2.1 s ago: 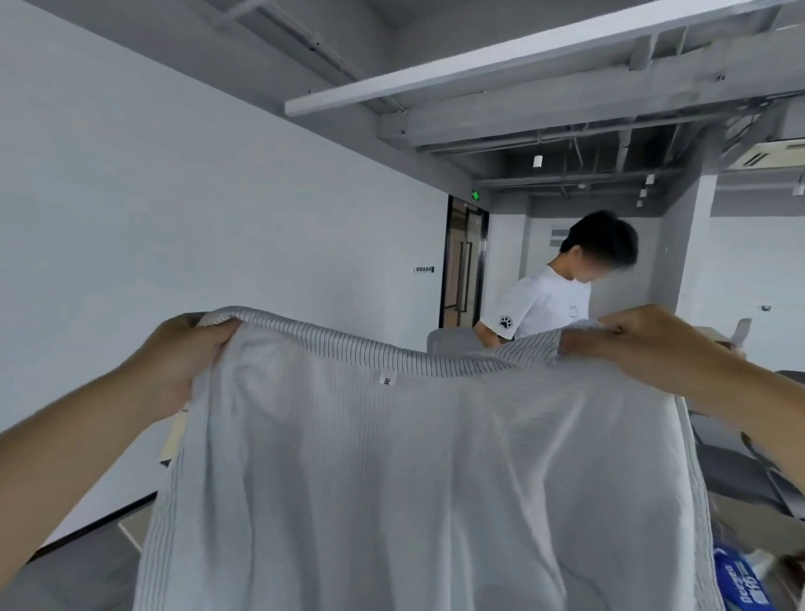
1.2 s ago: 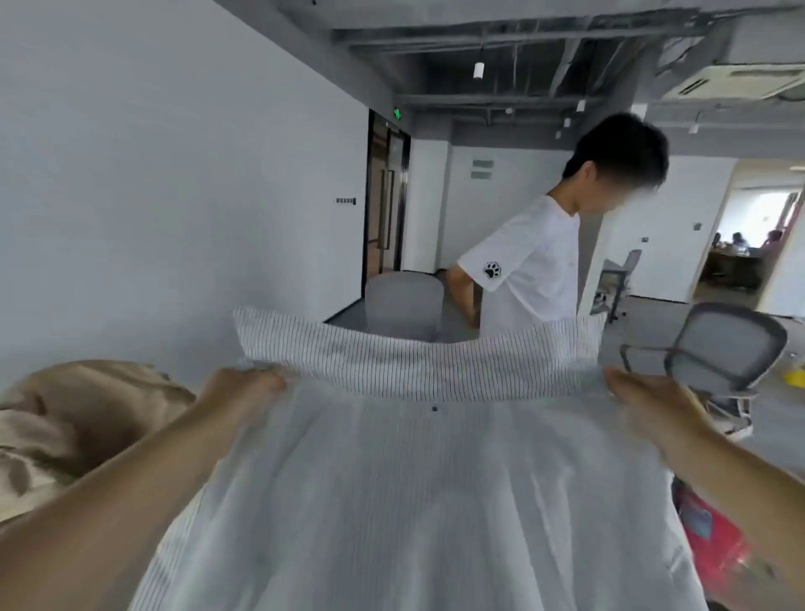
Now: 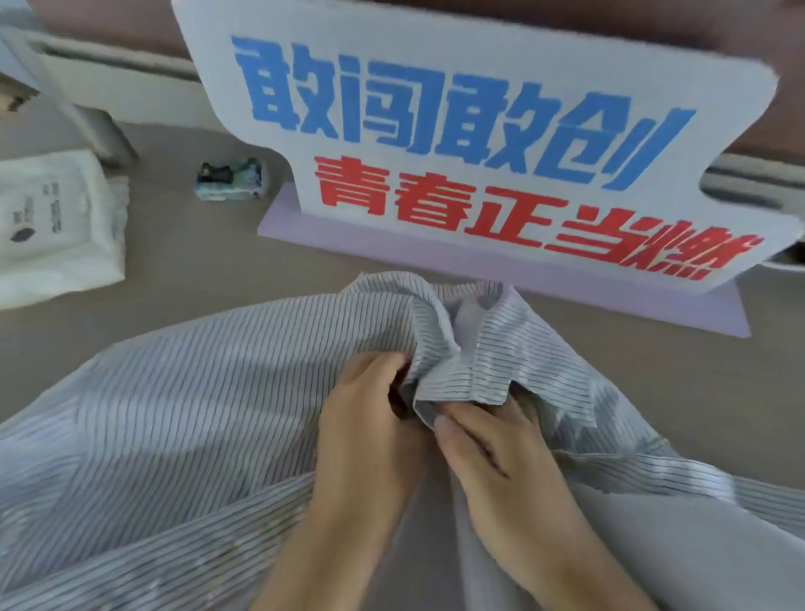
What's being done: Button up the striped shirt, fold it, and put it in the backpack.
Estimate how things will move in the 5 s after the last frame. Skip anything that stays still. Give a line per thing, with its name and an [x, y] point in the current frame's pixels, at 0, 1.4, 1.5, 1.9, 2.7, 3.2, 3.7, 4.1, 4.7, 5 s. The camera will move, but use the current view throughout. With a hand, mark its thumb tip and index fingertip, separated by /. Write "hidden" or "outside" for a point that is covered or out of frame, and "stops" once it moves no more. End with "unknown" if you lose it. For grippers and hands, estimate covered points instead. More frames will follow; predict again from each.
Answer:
white striped button-up shirt: [390, 460] [405, 481] [402, 493] [413, 502] [389, 506] [398, 479] [389, 475] [388, 485] [393, 510] [390, 492]
left hand: [431, 394]/[433, 391] [416, 366]/[411, 398] [390, 358]/[399, 379] [422, 406]/[438, 373] [405, 366]/[426, 385] [403, 373]/[446, 395] [432, 411]/[437, 394] [428, 460]/[456, 365] [402, 371]/[410, 370] [380, 354]/[395, 351]
right hand: [434, 423]/[411, 418] [441, 449]/[463, 472] [462, 435]/[480, 449] [492, 422]/[503, 438] [459, 426]/[465, 432] [458, 430]/[455, 430] [455, 428]/[464, 411] [457, 425]/[464, 428] [474, 421]/[478, 434] [452, 431]/[450, 436]

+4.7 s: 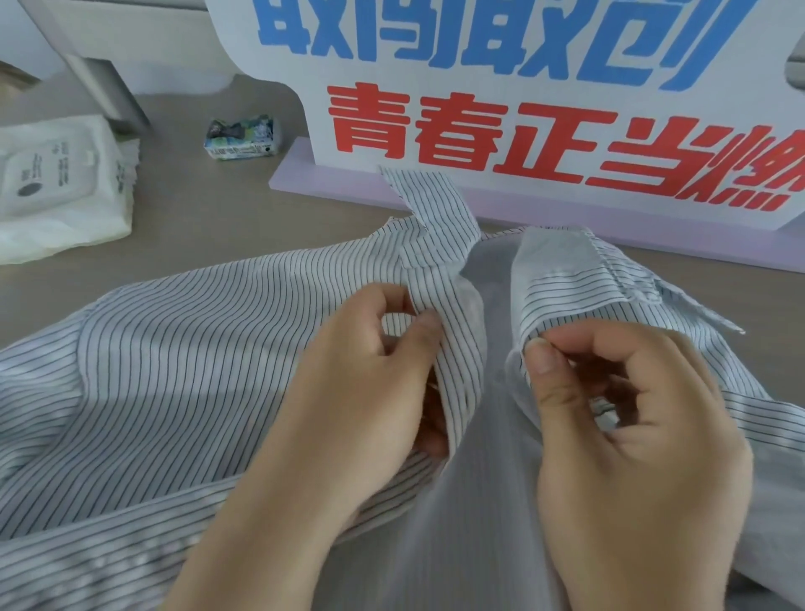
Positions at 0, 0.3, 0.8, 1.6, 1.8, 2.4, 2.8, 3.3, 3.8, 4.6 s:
white striped button-up shirt: [428, 454] [424, 429] [464, 424] [460, 409] [452, 414] [440, 433] [451, 443] [449, 440] [453, 439] [465, 443]
left hand: [432, 295]/[442, 297] [406, 272]/[424, 273] [506, 352]/[509, 342] [503, 365]/[491, 238] [511, 367]/[510, 344] [447, 287]/[471, 297] [575, 388]/[519, 294] [534, 348]/[489, 270] [520, 337]/[499, 286] [507, 382]/[500, 335]
right hand: [524, 344]/[534, 348] [500, 350]/[499, 352] [674, 313]/[678, 315] [507, 356]/[511, 350] [515, 348]/[519, 345] [498, 350]/[488, 340] [495, 357]/[492, 341] [515, 355]/[519, 350] [497, 360]/[504, 351] [509, 353]/[500, 351]

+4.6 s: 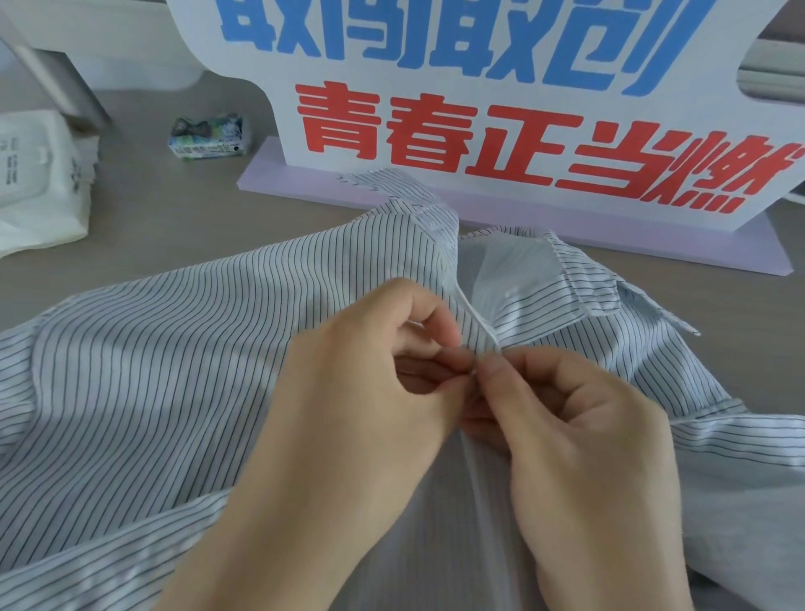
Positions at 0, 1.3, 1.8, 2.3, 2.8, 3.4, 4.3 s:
white striped button-up shirt: [434, 447] [456, 443] [463, 447] [464, 448] [471, 455] [481, 452] [463, 464]
left hand: [477, 384]/[468, 337] [520, 367]/[552, 358] [531, 379]/[546, 384] [520, 379]/[527, 380] [529, 375]/[538, 393] [528, 392]/[547, 389] [516, 333]/[509, 348]
right hand: [478, 355]/[469, 352] [517, 349]/[486, 354] [527, 350]/[499, 369] [530, 345]/[494, 359] [513, 336]/[506, 347] [522, 343]/[512, 363] [539, 328]/[539, 344]

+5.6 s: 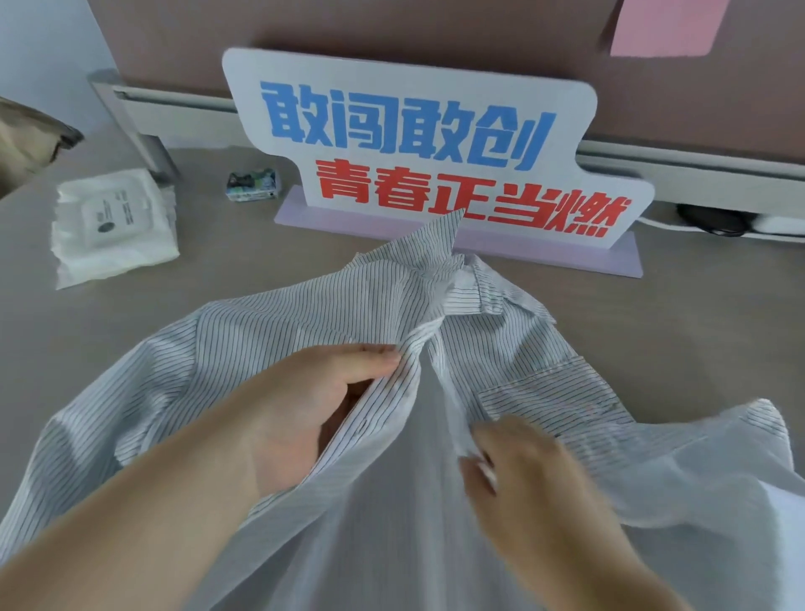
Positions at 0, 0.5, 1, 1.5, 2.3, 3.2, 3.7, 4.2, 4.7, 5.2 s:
white striped button-up shirt: [415, 447] [396, 458] [397, 455] [417, 462] [394, 464] [385, 451] [385, 442] [375, 444] [367, 467] [373, 506]
left hand: [392, 367]/[415, 362] [389, 389]/[422, 387] [386, 432]/[412, 413] [546, 417]/[529, 480] [408, 391]/[392, 421] [450, 382]/[426, 348] [401, 356]/[417, 371] [402, 390]/[413, 359] [382, 413]/[375, 419] [434, 487]/[415, 421]
right hand: [457, 446]/[479, 466] [472, 493]/[484, 495] [459, 450]/[478, 435] [493, 453]/[518, 481] [456, 438]/[472, 463] [465, 411]/[462, 436] [464, 409]/[463, 431] [456, 403]/[461, 430] [451, 413]/[461, 443] [398, 465]/[410, 498]

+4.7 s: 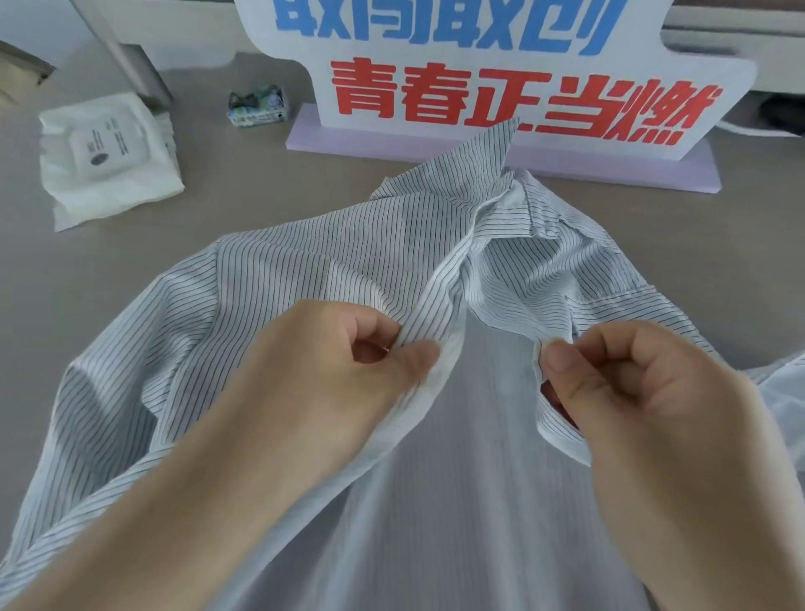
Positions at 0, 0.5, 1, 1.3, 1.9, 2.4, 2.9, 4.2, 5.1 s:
white striped button-up shirt: [434, 403] [448, 445] [453, 469] [454, 465] [456, 465] [464, 470] [461, 480] outside outside
left hand: [452, 339]/[435, 350] [529, 421]/[499, 345] [510, 435]/[491, 365] [506, 426]/[482, 373] [522, 416]/[490, 366] [506, 447]/[506, 417] [504, 428]/[474, 406] [507, 545]/[510, 560] outside/[630, 544]
right hand: [537, 336]/[551, 371] [469, 400]/[489, 436] [507, 429]/[495, 391] [495, 430]/[479, 454] [484, 424]/[473, 467] [481, 422]/[474, 465] [501, 410]/[490, 475] [611, 551]/outside outside

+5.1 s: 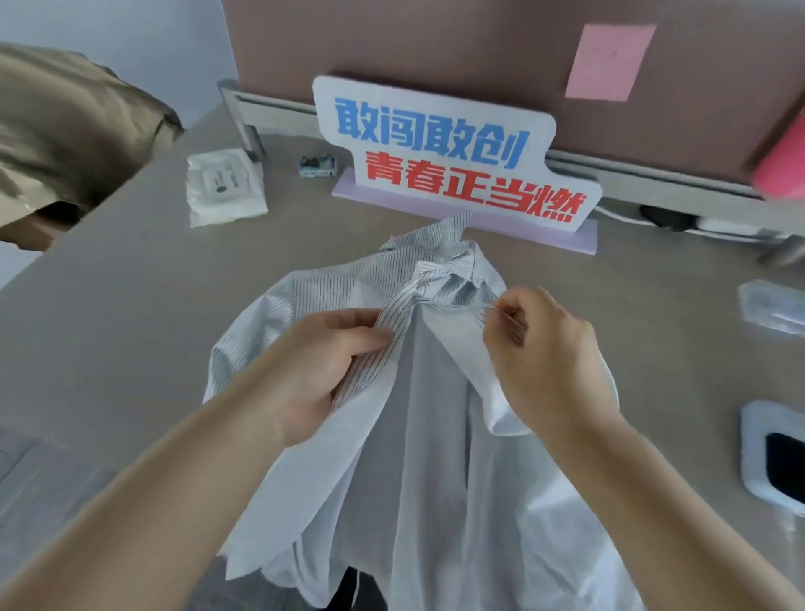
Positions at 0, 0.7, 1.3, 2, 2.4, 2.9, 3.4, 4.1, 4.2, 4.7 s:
white striped button-up shirt: [415, 422] [391, 418] [395, 388] [424, 423] [420, 420] [410, 416] [393, 416] [401, 430] [406, 429] [409, 432]
left hand: [391, 343]/[410, 327] [395, 285]/[405, 300] [424, 306]/[436, 321] [408, 371]/[411, 387] [393, 404]/[400, 375] [377, 359]/[398, 366] [397, 410]/[409, 332] [397, 410]/[404, 374] [399, 401]/[402, 374] [443, 412]/[418, 384]
right hand: [493, 311]/[490, 319] [473, 345]/[479, 376] [484, 323]/[470, 300] [444, 447]/[446, 424] [466, 431]/[468, 437] [459, 393]/[463, 404] [432, 394]/[432, 394] [438, 400]/[435, 410] [456, 431]/[450, 437] [442, 401]/[455, 407]

